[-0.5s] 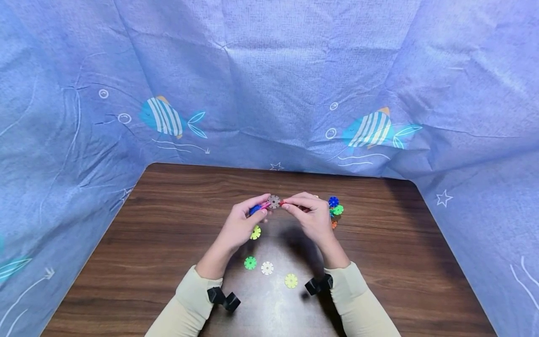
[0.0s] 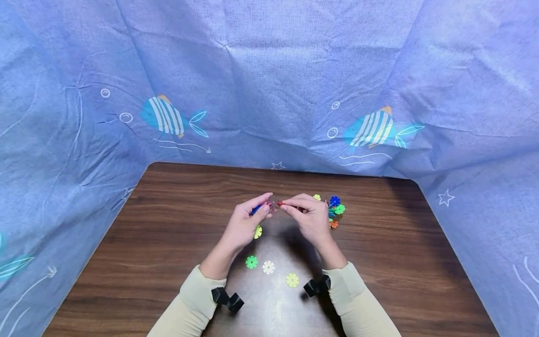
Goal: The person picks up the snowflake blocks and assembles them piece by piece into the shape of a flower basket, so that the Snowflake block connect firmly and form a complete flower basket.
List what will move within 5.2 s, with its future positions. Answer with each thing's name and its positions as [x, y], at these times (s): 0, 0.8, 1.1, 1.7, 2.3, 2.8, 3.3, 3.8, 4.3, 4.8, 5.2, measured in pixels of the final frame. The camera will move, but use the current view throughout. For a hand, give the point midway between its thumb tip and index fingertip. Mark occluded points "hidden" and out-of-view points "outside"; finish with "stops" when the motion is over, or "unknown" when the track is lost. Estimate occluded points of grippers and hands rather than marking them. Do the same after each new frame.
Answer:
white snowflake block: [269, 267] [269, 267] [269, 267] [267, 269] [284, 211] [296, 204] [298, 204] [296, 207] [293, 206] [294, 206] [289, 200]
right hand: [283, 206] [292, 200] [287, 201] [266, 272] [286, 213] [298, 202] [299, 202] [298, 203] [295, 203] [295, 204] [297, 213]

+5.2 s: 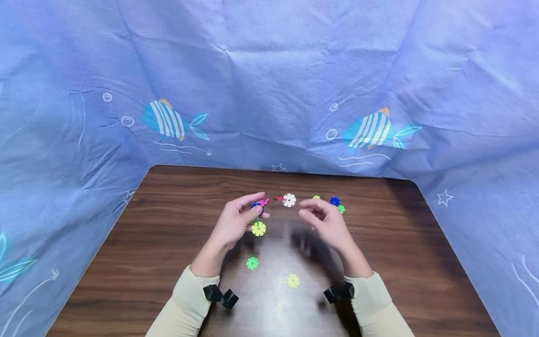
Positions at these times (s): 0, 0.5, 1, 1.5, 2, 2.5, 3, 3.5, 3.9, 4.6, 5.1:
multicolored snowflake block chain: [259, 206] [256, 203] [259, 205] [265, 210] [264, 216] [260, 213] [264, 216] [265, 217] [265, 216] [275, 226] [276, 225]
red snowflake block: [280, 198] [273, 193] [277, 194] [283, 201] [280, 203] [276, 199] [279, 203] [280, 204] [278, 200] [284, 207] [281, 213]
yellow snowflake block: [293, 281] [293, 281] [299, 215] [296, 206] [293, 209] [301, 203] [300, 204] [301, 204] [296, 204] [300, 203] [296, 208]
left hand: [262, 201] [258, 196] [262, 199] [269, 205] [268, 206] [264, 203] [267, 206] [268, 207] [267, 205] [276, 214] [277, 211]
right hand: [297, 213] [291, 286] [296, 220] [296, 205] [293, 208] [300, 203] [298, 206] [299, 206] [297, 202] [298, 202] [294, 207]

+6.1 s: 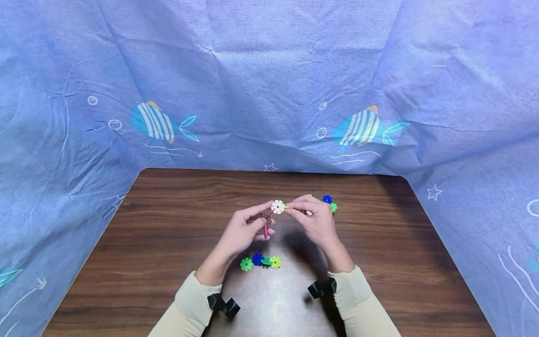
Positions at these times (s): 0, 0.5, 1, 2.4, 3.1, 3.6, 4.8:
multicolored snowflake block chain: [267, 226] [264, 224] [245, 210] [260, 216] [271, 214] [272, 213] [265, 211]
red snowflake block: [271, 213] [268, 211] [246, 196] [268, 207] [278, 208] [279, 207] [285, 201]
white snowflake block: [278, 207] [276, 205] [254, 188] [276, 202] [288, 204] [289, 203] [296, 202]
yellow snowflake block: [288, 208] [286, 208] [265, 189] [284, 207] [297, 211] [298, 210] hidden
left hand: [269, 212] [265, 208] [244, 198] [261, 210] [255, 235] [254, 256] [261, 212]
right hand: [285, 210] [284, 208] [243, 260] [292, 196] [280, 209] [281, 209] [288, 203]

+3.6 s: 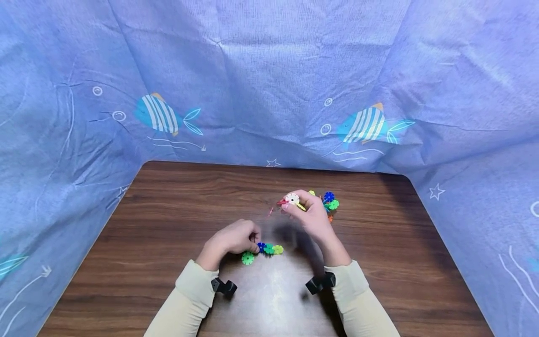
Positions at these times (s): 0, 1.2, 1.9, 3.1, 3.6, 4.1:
multicolored snowflake block chain: [275, 208] [268, 206] [271, 211] [255, 210] [246, 199] [244, 198]
red snowflake block: [282, 202] [288, 196] [283, 202] [267, 194] [252, 179] [250, 178]
white snowflake block: [292, 198] [299, 198] hidden [277, 191] [261, 173] [259, 172]
yellow snowflake block: [302, 206] hidden hidden [285, 197] [272, 178] [271, 176]
left hand: [256, 250] [264, 207] [268, 211] [258, 204] [246, 192] [245, 191]
right hand: [284, 204] [291, 198] [282, 204] [297, 191] [247, 265] [250, 256]

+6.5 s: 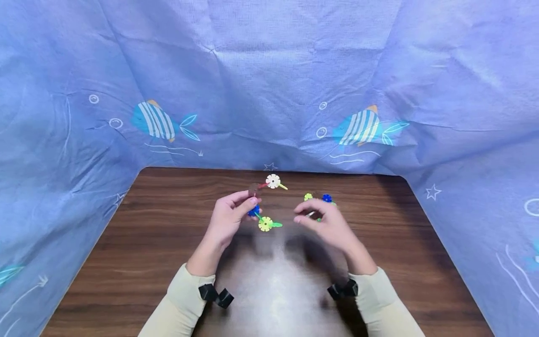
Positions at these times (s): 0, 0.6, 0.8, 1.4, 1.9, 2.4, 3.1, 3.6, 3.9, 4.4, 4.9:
multicolored snowflake block chain: [255, 204] [251, 199] [253, 201] [254, 202] [255, 203] [255, 203] [271, 215] [270, 217] [271, 217] [267, 212] [272, 202]
red snowflake block: [263, 185] [254, 179] [256, 181] [259, 183] [260, 183] [259, 182] [275, 197] [272, 199] [274, 200] [273, 199] [284, 193]
white snowflake block: [273, 181] [262, 173] [265, 174] [267, 176] [268, 177] [267, 176] [283, 190] [279, 193] [281, 194] [283, 194] [294, 190]
yellow snowflake block: [283, 186] [273, 175] [276, 176] [278, 179] [279, 181] [278, 178] [293, 193] [289, 196] [291, 196] [291, 199] [302, 197]
green snowflake block: [276, 225] [279, 215] [280, 216] [281, 218] [282, 218] [285, 210] [302, 195] [297, 199] [298, 198] [298, 203] [305, 205]
left hand: [257, 198] [252, 194] [254, 196] [256, 198] [257, 198] [257, 197] [272, 200] [273, 204] [275, 205] [266, 199] [264, 195]
right hand: [295, 217] [280, 217] [280, 218] [280, 220] [281, 221] [286, 210] [303, 191] [298, 195] [300, 195] [297, 201] [306, 202]

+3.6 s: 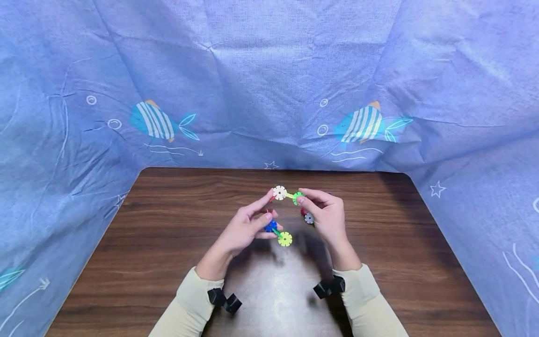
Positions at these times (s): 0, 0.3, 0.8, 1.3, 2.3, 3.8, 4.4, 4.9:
multicolored snowflake block chain: [270, 217] [271, 218] [268, 213] [272, 202] [312, 176] [320, 189] stops
red snowflake block: [272, 198] [274, 200] [274, 198] [285, 192] [328, 175] [334, 187] stops
white snowflake block: [280, 193] [282, 193] [283, 194] [295, 190] [338, 178] [342, 189] [340, 192] [338, 193]
yellow snowflake block: [290, 196] [292, 195] [292, 199] [302, 197] [340, 187] [342, 197] [341, 200] [338, 201]
green snowflake block: [298, 198] [299, 197] [299, 202] [306, 205] [338, 195] [337, 205] [335, 206] [332, 207]
left hand: [273, 204] [275, 205] [266, 199] [264, 195] [298, 198] [303, 203] stops
right hand: [299, 194] [301, 194] [298, 201] [307, 202] [342, 192] [344, 200] [342, 204] [340, 205]

